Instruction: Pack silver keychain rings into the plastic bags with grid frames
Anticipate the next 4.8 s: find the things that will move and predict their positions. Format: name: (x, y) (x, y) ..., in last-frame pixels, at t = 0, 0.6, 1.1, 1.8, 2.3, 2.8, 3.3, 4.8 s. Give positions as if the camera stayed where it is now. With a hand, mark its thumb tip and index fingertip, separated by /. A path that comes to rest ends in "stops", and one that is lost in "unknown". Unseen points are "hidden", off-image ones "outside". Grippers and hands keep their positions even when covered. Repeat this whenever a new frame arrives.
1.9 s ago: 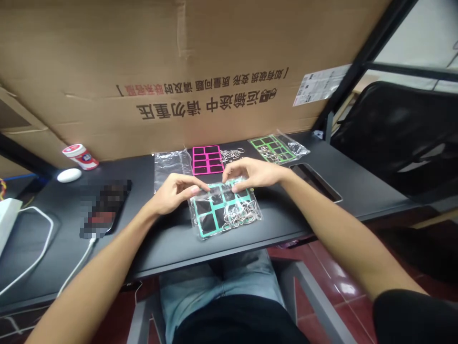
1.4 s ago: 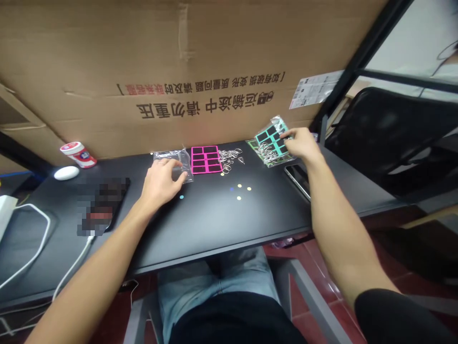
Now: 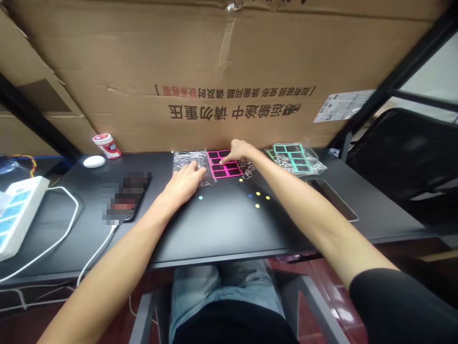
pink grid frame: (224, 164) (219, 148) (245, 161) (236, 178) (228, 202) (232, 196) (237, 203) (226, 213)
clear plastic bag: (192, 168) (190, 185) (215, 188) (244, 178) (254, 199) (247, 192) (256, 194) (247, 205)
left hand: (198, 178)/(202, 180) (204, 179)/(208, 180) (218, 188)/(222, 186) (223, 187)/(227, 190) (225, 189)/(223, 184) (208, 177)/(210, 179) (212, 178)/(216, 180) (204, 192)/(209, 191)
right hand: (218, 165)/(230, 154) (224, 138)/(224, 133) (245, 150)/(240, 140) (232, 168)/(232, 167) (229, 186)/(217, 172) (237, 180)/(229, 177) (235, 184)/(225, 182) (253, 172)/(246, 167)

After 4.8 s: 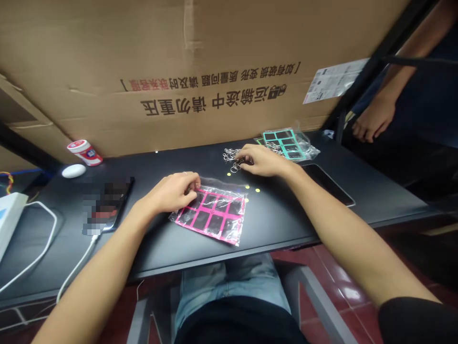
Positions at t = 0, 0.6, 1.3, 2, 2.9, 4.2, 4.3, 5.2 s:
pink grid frame: (210, 213) (209, 212) (214, 208) (212, 206) (218, 183) (212, 175) (210, 173) (206, 176)
clear plastic bag: (210, 210) (209, 209) (214, 205) (211, 202) (218, 181) (212, 174) (211, 172) (207, 176)
bunch of silver keychain rings: (234, 161) (233, 157) (230, 165) (228, 183) (226, 187) hidden hidden (208, 187)
left hand: (190, 192)/(195, 190) (189, 192)/(193, 191) (193, 189)/(195, 187) (194, 183)/(193, 185) (198, 181)/(202, 170) (200, 185)/(204, 172) (201, 185)/(203, 172) (209, 186)/(209, 175)
right hand: (241, 165)/(234, 160) (236, 156)/(237, 159) (222, 162)/(227, 161) (213, 179)/(217, 177) (222, 173)/(217, 165) (211, 201)/(206, 193) (211, 197)/(204, 193) unknown

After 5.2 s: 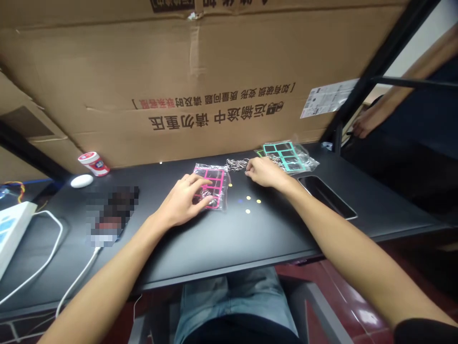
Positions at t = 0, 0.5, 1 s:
left hand: (211, 197)/(212, 186) (206, 203)/(222, 197) (210, 197)/(213, 197)

